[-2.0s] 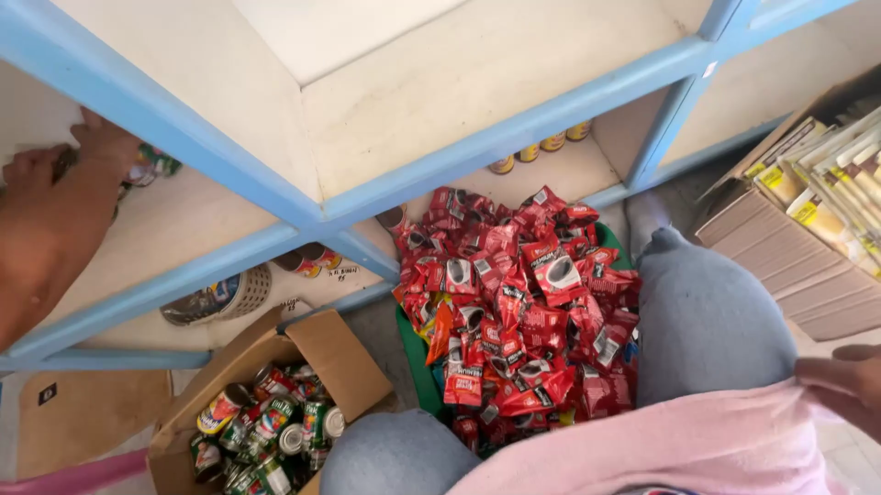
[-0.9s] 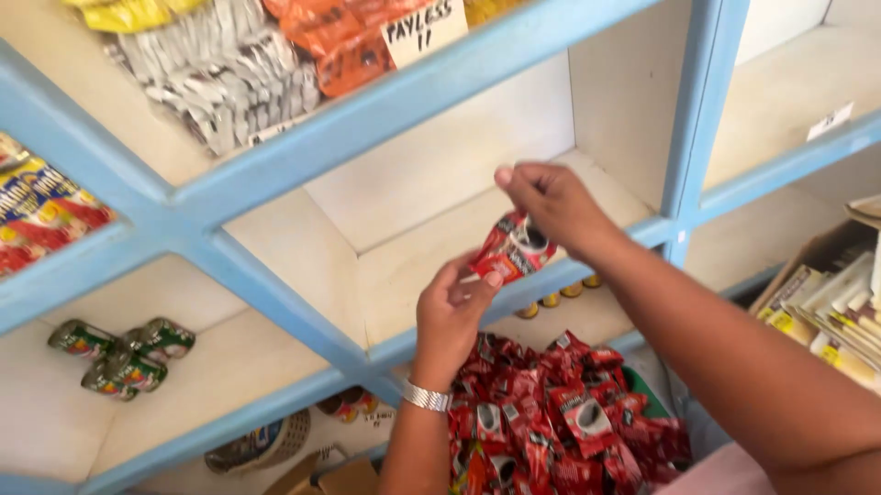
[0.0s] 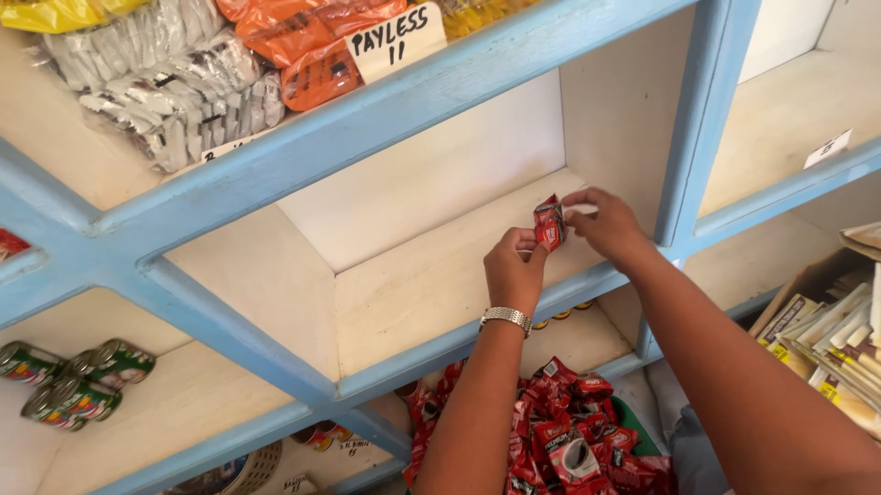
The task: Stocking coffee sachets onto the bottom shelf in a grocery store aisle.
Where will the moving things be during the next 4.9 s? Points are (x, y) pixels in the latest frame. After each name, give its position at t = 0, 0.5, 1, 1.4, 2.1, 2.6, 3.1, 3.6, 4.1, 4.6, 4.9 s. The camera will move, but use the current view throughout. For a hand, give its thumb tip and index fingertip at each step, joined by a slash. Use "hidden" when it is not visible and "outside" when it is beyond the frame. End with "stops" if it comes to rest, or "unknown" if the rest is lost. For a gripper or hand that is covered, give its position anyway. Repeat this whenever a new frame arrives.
red coffee sachet: (549, 223) (559, 199) (566, 175) (575, 168) (526, 217) (433, 294) (397, 294) (336, 292) (331, 279) stops
left hand: (546, 244)/(537, 240) (566, 246)/(544, 205) (576, 232)/(567, 188) (575, 225)/(572, 184) (539, 226)/(513, 212) (442, 320)/(422, 282) (407, 313)/(392, 292) (360, 318)/(327, 288) (363, 312)/(333, 292) (368, 305)/(331, 293) (370, 306)/(328, 293)
right hand: (567, 215)/(567, 202) (577, 210)/(573, 185) (583, 205)/(577, 181) (583, 213)/(583, 183) (539, 228)/(526, 203) (471, 311)/(442, 283) (443, 317)/(407, 296) (384, 318)/(350, 296) (365, 325)/(341, 293) (367, 315)/(343, 289) (369, 312)/(340, 288)

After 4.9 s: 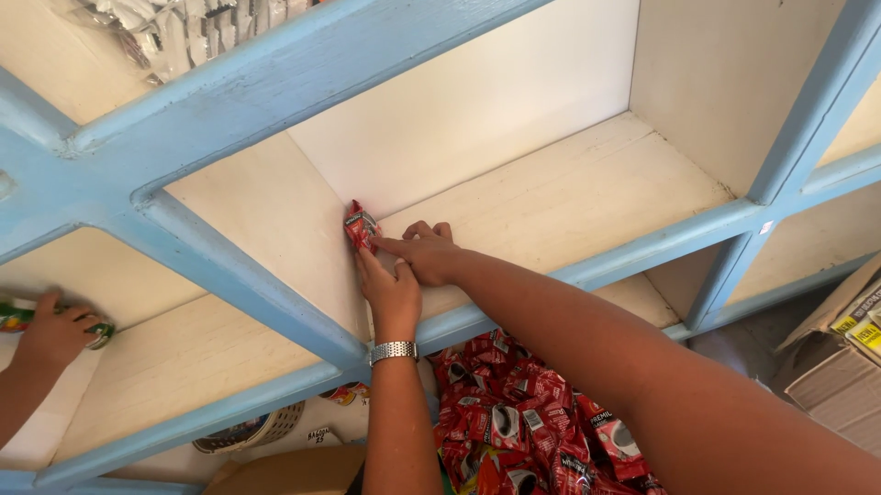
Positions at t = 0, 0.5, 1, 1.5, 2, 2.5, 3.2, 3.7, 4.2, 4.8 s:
red coffee sachet: (361, 227) (362, 226) (365, 226) (368, 222) (368, 220) (368, 204) (359, 201) (371, 223) stops
left hand: (402, 259)/(358, 244) (403, 256)/(359, 242) (408, 253)/(362, 240) (417, 249)/(361, 243) (415, 254)/(379, 219) (394, 230)/(386, 202) (382, 228)/(383, 189) (520, 331)/(505, 305) (580, 455)/(552, 420) (531, 368)/(521, 370)
right hand: (400, 265)/(371, 239) (400, 262)/(372, 240) (406, 261)/(380, 237) (445, 259)/(416, 227) (507, 311)/(473, 275) (508, 321)/(473, 285) (524, 337)/(478, 307) (597, 386)/(548, 371) (602, 406)/(561, 387) (582, 329)/(584, 328)

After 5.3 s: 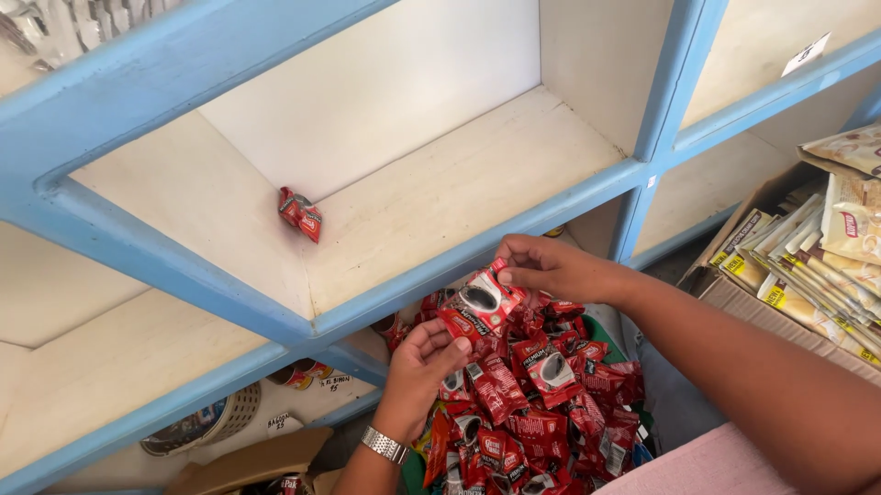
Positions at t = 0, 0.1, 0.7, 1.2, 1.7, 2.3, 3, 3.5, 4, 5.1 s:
red coffee sachet: (480, 307) (480, 309) (484, 299) (483, 305) (457, 284) (398, 234) (328, 222) (321, 219) (318, 218) (310, 205)
left hand: (461, 341)/(457, 325) (461, 343)/(460, 333) (462, 345)/(461, 340) (452, 330)/(454, 335) (445, 315)/(441, 316) (405, 259)/(392, 256) (345, 243)/(329, 241) (339, 239)/(315, 234) (342, 242)/(327, 233) (339, 226)/(328, 200)
right hand: (501, 279)/(501, 282) (501, 276)/(502, 280) (505, 261)/(500, 268) (501, 262)/(496, 271) (488, 269)/(487, 245) (425, 247)/(406, 226) (376, 248)/(343, 219) (371, 250)/(336, 213) (362, 249)/(334, 215) (387, 232)/(365, 215)

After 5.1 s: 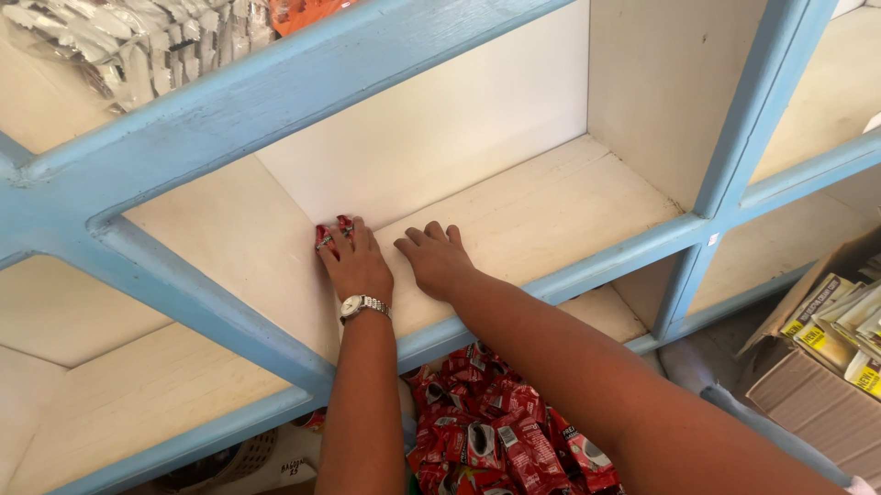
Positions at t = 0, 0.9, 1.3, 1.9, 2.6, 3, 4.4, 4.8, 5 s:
red coffee sachet: (346, 228) (342, 227) (352, 230) (355, 248) stops
red coffee sachet: (529, 452) (529, 452) (529, 452) (529, 452) (529, 452) (529, 449) (480, 359) stops
left hand: (372, 251)/(363, 225) (372, 250)/(363, 227) (386, 242)/(382, 214) (424, 296)/(427, 275) (498, 474)/(548, 436) (522, 477)/(536, 420) (463, 386)/(460, 367) (459, 388)/(459, 378) (463, 389)/(464, 379)
right hand: (419, 260)/(399, 242) (421, 254)/(399, 230) (419, 271)/(400, 239) (503, 393)/(455, 344) (562, 388)/(535, 381) (559, 409)/(524, 388) (502, 323)/(503, 327) (505, 313)/(502, 322) (507, 308)/(504, 318)

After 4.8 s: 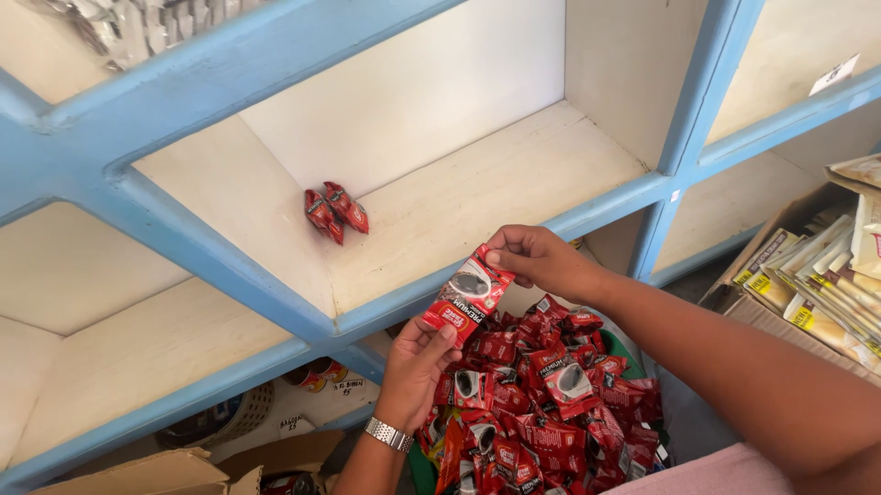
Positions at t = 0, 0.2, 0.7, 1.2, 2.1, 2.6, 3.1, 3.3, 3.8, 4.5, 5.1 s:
red coffee sachet: (468, 294) (468, 295) (445, 263) (442, 224) (370, 203) (357, 200) (346, 202) (346, 201) (351, 208) (355, 205) (338, 213)
left hand: (447, 329)/(447, 322) (451, 329)/(452, 321) (439, 298)/(432, 301) (440, 250)/(433, 251) (408, 238)/(391, 212) (405, 235)/(381, 209) (397, 232)/(374, 209) stops
right hand: (488, 257)/(486, 267) (490, 253)/(488, 263) (484, 261)/(474, 240) (468, 241)/(455, 212) (403, 207)/(394, 189) (397, 207)/(386, 183) (399, 219)/(381, 191) (399, 215)/(380, 188) (392, 213)/(385, 191) (397, 211)/(392, 187) (409, 205)/(408, 187)

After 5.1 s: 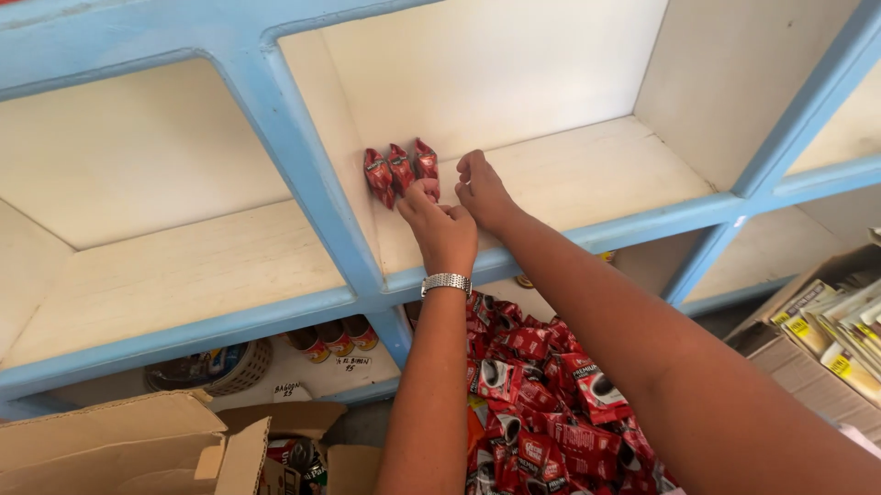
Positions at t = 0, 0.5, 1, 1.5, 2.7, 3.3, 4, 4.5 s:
red coffee sachet: (425, 164) (459, 164) (499, 171) stops
red coffee sachet: (599, 389) (599, 389) (599, 389) (599, 389) (589, 337) (582, 310) (578, 301) (571, 288)
left hand: (452, 208)/(431, 183) (461, 214)/(453, 200) (488, 254)/(480, 237) (565, 335)/(554, 322) (582, 405)/(566, 389) (554, 349)/(538, 334) (525, 325)/(524, 319) (529, 322)/(524, 329)
right hand: (458, 186)/(462, 168) (496, 284)/(488, 240) (565, 321)/(547, 309) (569, 344)/(560, 336) (588, 326)/(569, 308) (583, 301)/(561, 288) (584, 265)/(581, 273) (580, 254)/(577, 264)

